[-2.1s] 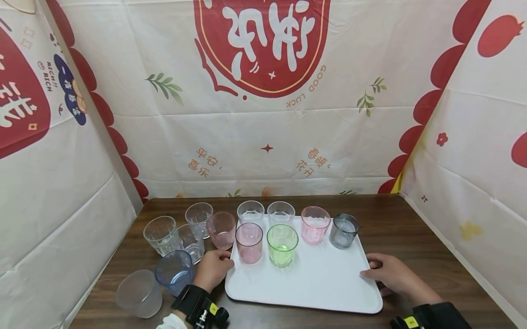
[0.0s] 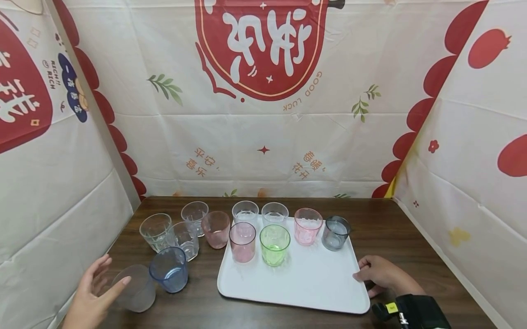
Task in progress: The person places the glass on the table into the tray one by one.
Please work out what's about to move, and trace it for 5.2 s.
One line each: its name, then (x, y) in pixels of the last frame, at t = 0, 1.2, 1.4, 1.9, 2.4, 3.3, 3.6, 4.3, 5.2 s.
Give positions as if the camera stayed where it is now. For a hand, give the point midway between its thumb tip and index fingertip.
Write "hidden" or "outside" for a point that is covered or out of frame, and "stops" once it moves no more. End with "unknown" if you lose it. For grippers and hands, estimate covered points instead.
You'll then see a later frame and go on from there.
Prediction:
frosted translucent glass: (135, 288) (133, 291) (135, 291) (136, 296) (146, 299) (195, 288) (219, 280) (293, 282) (307, 261)
left hand: (124, 265) (142, 285) (145, 285) (149, 290) (158, 295) (207, 283) (233, 276) (306, 279) (318, 256)

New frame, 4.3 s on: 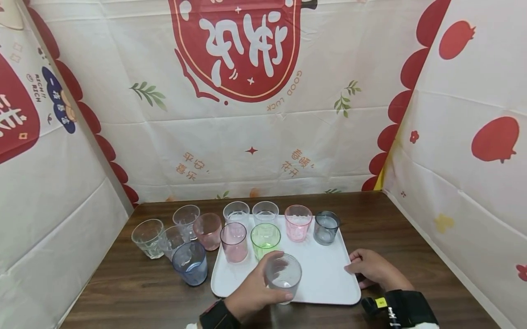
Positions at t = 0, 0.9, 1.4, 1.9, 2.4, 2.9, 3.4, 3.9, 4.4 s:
frosted translucent glass: (282, 276) (297, 255) (297, 251) (297, 245) stops
left hand: (295, 272) (308, 250) (306, 249) (305, 246) (303, 249) (293, 267) (260, 272) (210, 253) (147, 242)

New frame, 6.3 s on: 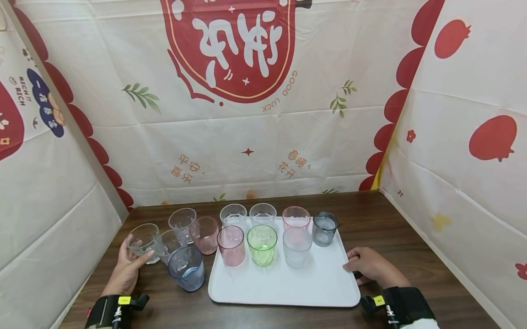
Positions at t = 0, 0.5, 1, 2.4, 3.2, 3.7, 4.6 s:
wide clear faceted glass: (145, 243) (145, 243) (144, 248) (131, 256) (151, 250) (178, 247) (237, 249)
left hand: (148, 242) (153, 238) (151, 242) (138, 249) (160, 243) (188, 240) (251, 245)

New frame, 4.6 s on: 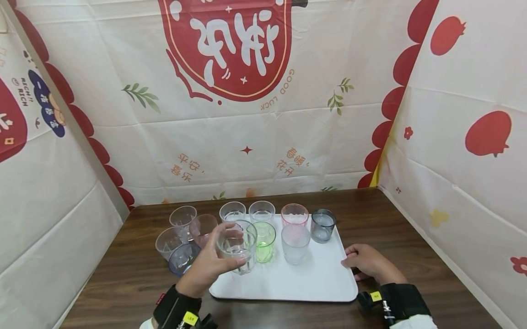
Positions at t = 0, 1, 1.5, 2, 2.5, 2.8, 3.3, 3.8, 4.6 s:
wide clear faceted glass: (236, 246) (314, 258) (334, 254) (333, 246) stops
left hand: (249, 241) (325, 254) (345, 250) (344, 242) (340, 239) (336, 247) (326, 276) (286, 289) (188, 255)

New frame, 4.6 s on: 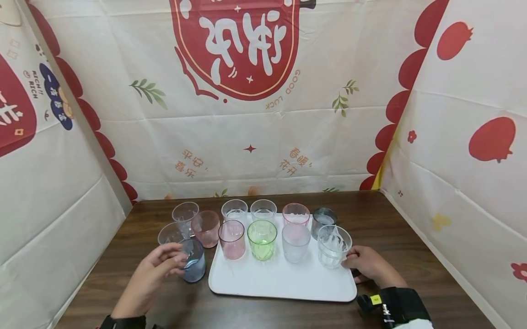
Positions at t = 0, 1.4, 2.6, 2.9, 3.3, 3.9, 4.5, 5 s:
clear faceted glass: (174, 238) (174, 238) (175, 239) (175, 239) (175, 239) (177, 238) (179, 237) (163, 245)
left hand: (191, 251) (166, 252) (177, 236) (183, 232) (183, 233) (183, 231) (189, 232) (172, 238)

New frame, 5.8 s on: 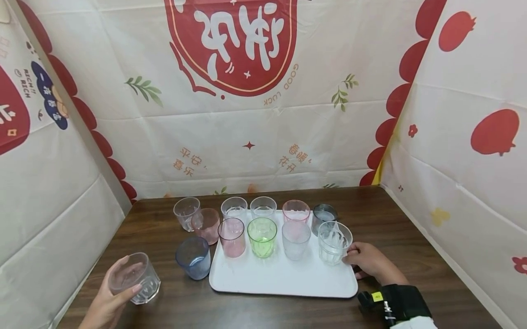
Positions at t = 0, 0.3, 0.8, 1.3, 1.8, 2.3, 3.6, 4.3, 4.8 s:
clear faceted glass: (136, 279) (149, 288) (179, 289) (208, 277) (220, 271) (224, 270) stops
left hand: (142, 272) (157, 281) (190, 282) (219, 273) (231, 266) (236, 264) (220, 273) (175, 263) (150, 247)

